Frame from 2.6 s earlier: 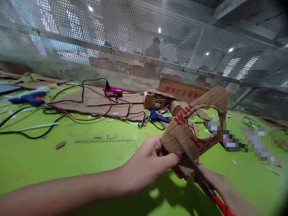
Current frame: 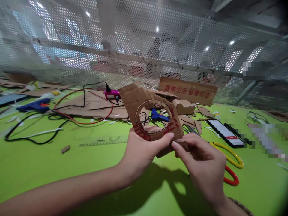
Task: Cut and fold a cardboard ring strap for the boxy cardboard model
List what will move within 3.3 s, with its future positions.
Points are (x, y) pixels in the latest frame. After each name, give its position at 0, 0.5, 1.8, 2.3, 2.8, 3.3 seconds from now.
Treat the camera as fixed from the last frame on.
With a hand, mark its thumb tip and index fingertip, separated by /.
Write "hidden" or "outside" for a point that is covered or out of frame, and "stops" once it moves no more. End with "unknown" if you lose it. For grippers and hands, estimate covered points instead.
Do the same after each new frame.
cardboard piece with round hole and red print: (154, 120) (154, 121) (151, 114) (155, 122) stops
scissors with red and yellow handles: (216, 153) (216, 153) (216, 153) (216, 153) (216, 153) (207, 146)
left hand: (176, 136)/(171, 132) (176, 136)/(171, 135) (167, 123)/(163, 119) (174, 132)/(172, 129) (174, 137)/(173, 135) (169, 128)/(166, 129)
right hand: (174, 142)/(176, 150) (174, 143)/(176, 151) (193, 131)/(192, 134) (184, 137)/(180, 138) (173, 142)/(173, 147) (203, 147)/(198, 135)

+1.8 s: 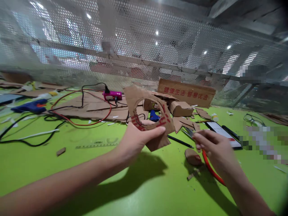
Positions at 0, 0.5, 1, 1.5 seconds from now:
cardboard piece with round hole and red print: (149, 117) (153, 124) stops
left hand: (165, 125)/(161, 122) (173, 134)/(170, 132) (172, 140)/(171, 138) (168, 130)/(164, 132)
right hand: (191, 134)/(190, 136) (182, 139)/(178, 140) (172, 145)/(171, 150) (201, 149)/(196, 138)

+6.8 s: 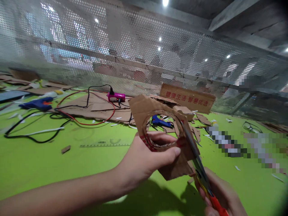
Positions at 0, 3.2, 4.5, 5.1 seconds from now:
cardboard piece with round hole and red print: (163, 136) (162, 122) (172, 158) (165, 133)
scissors with red and yellow handles: (205, 180) (232, 171) (200, 162) (200, 162)
left hand: (183, 153)/(177, 145) (163, 139)/(158, 126) (169, 171)/(170, 154) (177, 132)/(172, 130)
right hand: (199, 207)/(191, 170) (213, 172)/(213, 162) (183, 141)/(182, 136) (179, 147)/(176, 141)

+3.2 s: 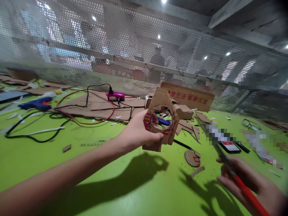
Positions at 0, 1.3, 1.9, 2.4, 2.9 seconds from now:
cardboard piece with round hole and red print: (161, 120) (171, 155) (164, 131) (163, 146) (162, 152)
scissors with red and yellow handles: (230, 167) (198, 158) (198, 158) (195, 153) (216, 140)
left hand: (162, 136)/(157, 124) (168, 167)/(169, 151) (175, 129)/(171, 128) (173, 146)/(170, 137) (170, 156)/(171, 150)
right hand: (211, 168)/(212, 158) (182, 138)/(181, 134) (178, 144)/(175, 138) (197, 158)/(193, 147) (192, 145)/(198, 140)

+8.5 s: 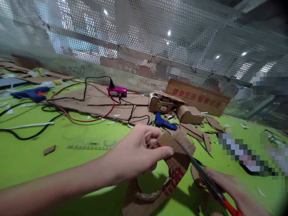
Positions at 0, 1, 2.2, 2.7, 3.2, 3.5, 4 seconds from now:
cardboard piece with round hole and red print: (160, 172) (160, 178) (159, 179) (154, 169) (183, 170) (182, 170) (182, 163)
scissors with red and yellow handles: (212, 184) (212, 188) (210, 191) (235, 184) (265, 177) (259, 184) (219, 181)
left hand: (173, 151)/(170, 157) (176, 156)/(170, 164) (175, 159)/(173, 167) (169, 144)/(162, 149) (177, 172)/(182, 173) (170, 172)/(192, 181) (180, 167)/(188, 172)
right hand: outside/(196, 170) outside/(192, 172) (189, 196)/(183, 170) unknown

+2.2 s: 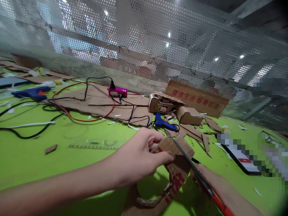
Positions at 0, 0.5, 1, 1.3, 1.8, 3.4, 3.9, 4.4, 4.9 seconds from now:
cardboard piece with round hole and red print: (160, 176) (155, 166) (183, 167) (182, 168) (182, 161) (167, 122) (168, 125) stops
scissors with red and yellow handles: (208, 188) (232, 182) (260, 175) (254, 180) (216, 178) hidden hidden hidden (219, 200)
left hand: (175, 157)/(174, 164) (169, 143)/(163, 148) (177, 168)/(182, 171) (170, 170)/(191, 178) (180, 165)/(188, 170) (184, 139)/(181, 138) (182, 140)/(184, 147) (181, 139)/(184, 135) (184, 143)/(183, 151)

